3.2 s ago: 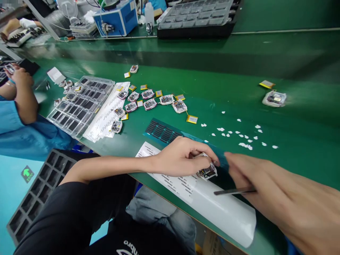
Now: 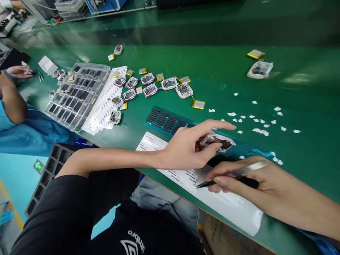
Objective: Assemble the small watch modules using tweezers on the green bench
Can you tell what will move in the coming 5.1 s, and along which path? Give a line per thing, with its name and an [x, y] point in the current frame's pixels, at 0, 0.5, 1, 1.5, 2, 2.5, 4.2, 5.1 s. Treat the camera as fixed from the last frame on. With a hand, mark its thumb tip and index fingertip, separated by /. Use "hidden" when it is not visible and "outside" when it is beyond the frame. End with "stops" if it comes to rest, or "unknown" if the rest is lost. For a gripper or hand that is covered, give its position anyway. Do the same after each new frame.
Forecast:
metal tweezers: [234, 174] [236, 170] [279, 161] [294, 147] [297, 147] [295, 147] [289, 148] [258, 165]
white watch module with yellow battery: [219, 144] [217, 142] [228, 140] [235, 163] [235, 166] [234, 167] [227, 122] [197, 157]
left hand: [218, 144]/[233, 132] [216, 144]/[230, 136] [214, 148]/[246, 135] [226, 177]/[248, 149] [224, 176]/[249, 151] [223, 181]/[250, 152] [232, 116]/[223, 117] [208, 159]/[198, 162]
right hand: [209, 175]/[209, 192] [213, 175]/[208, 191] [265, 151]/[242, 167] [287, 133]/[253, 156] [287, 132]/[255, 157] [282, 133]/[252, 154] [261, 143]/[241, 147] [238, 157]/[216, 156]

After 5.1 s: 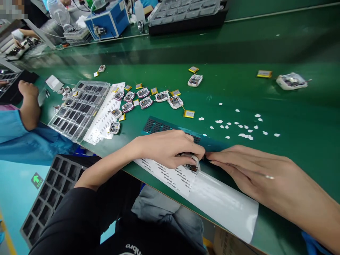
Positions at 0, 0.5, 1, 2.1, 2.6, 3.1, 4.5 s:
metal tweezers: [242, 167] [254, 174] [270, 184] [238, 204] [245, 188] [258, 187] [318, 177]
white watch module with yellow battery: [190, 162] [216, 154] [195, 131] [197, 136] [198, 131] [166, 70] [126, 66]
white watch module with yellow battery: [195, 80] [195, 80] [195, 80] [195, 80] [195, 80] [195, 80] [210, 128]
left hand: [199, 164]/[192, 168] [215, 145]/[214, 151] [214, 128]/[201, 129] [227, 143]/[191, 143] [227, 136]/[193, 135] [165, 80]/[163, 72] [214, 131]/[217, 121]

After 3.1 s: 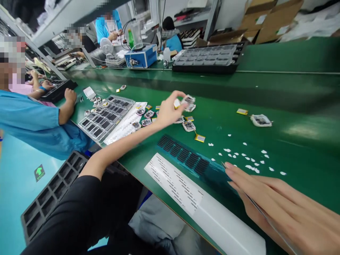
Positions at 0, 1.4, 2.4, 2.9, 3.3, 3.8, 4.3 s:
metal tweezers: [258, 208] [305, 207] [230, 199] [253, 195] [250, 191] [254, 191] [255, 188]
white watch module with yellow battery: [187, 102] [164, 99] stops
white watch module with yellow battery: [191, 108] [221, 154] [217, 176] [218, 172] [218, 173] [215, 172] [213, 173]
left hand: [184, 108]/[183, 101] [222, 156]/[226, 149] [217, 178]/[231, 175] [222, 176]/[229, 165] [222, 176]/[228, 170] [218, 174]/[226, 173] [213, 178]/[227, 174]
right hand: [235, 184]/[230, 171] [270, 183]/[246, 181] [233, 186]/[218, 180] [233, 176]/[225, 170] [231, 178]/[227, 176] [235, 177]/[230, 179] [231, 178]/[227, 176]

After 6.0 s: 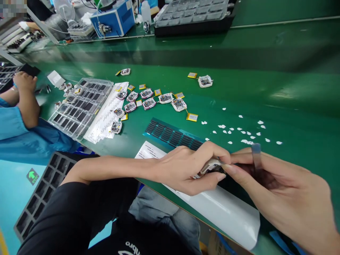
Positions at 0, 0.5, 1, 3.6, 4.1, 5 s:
metal tweezers: [257, 161] [272, 181] [239, 166] hidden [271, 150] hidden
white watch module with yellow battery: [211, 168] [208, 150] [208, 151] [220, 168] [220, 167] [206, 134]
left hand: [222, 177]/[225, 163] [218, 149]/[212, 144] [216, 151]/[211, 144] [223, 180]/[233, 162] [222, 181]/[234, 161] [209, 129]/[213, 128]
right hand: [221, 162]/[220, 165] [262, 168]/[245, 174] [218, 165]/[217, 183] unknown

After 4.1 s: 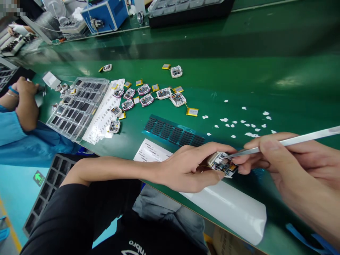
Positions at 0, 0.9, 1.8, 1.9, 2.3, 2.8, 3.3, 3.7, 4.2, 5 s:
metal tweezers: [279, 144] hidden [258, 168] [257, 175] [252, 169] [291, 158] [289, 194] [279, 206] [253, 205] [251, 211]
white watch module with yellow battery: [223, 164] [207, 129] [193, 164] [193, 165] [192, 165] [190, 166] [199, 113] [205, 124] [204, 130] [208, 137]
left hand: [226, 178]/[237, 157] [210, 124]/[214, 122] [204, 172]/[193, 171] [201, 171]/[190, 168] [201, 170]/[188, 166] [203, 181]/[197, 183] [191, 113]/[208, 115] [214, 125]/[201, 128] [231, 132]/[195, 135] [236, 150]/[197, 144]

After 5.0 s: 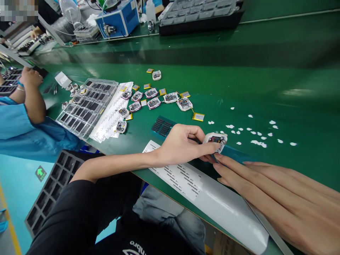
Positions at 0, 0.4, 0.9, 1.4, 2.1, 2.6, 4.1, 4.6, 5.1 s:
metal tweezers: [258, 216] [269, 198] [277, 202] [271, 203] [265, 208] [250, 202] hidden [277, 195] [306, 200]
white watch module with yellow battery: [215, 142] [214, 137] [217, 137] [220, 141] [224, 146] [190, 75] [159, 71] stops
blue film sheet with black adhesive strips: [166, 128] [166, 128] [166, 128] [166, 128] [166, 128] [166, 128] [166, 128] [166, 128] [211, 148]
left hand: [243, 155]/[204, 148] [246, 144]/[216, 129] [239, 147]/[220, 128] [223, 139]/[231, 131] [222, 143]/[229, 140] [195, 68]/[193, 70] unknown
right hand: [256, 201]/[222, 172] [235, 173]/[226, 154] [240, 168]/[238, 154] [248, 187]/[234, 161] [247, 181]/[225, 160] [240, 179]/[225, 173] unknown

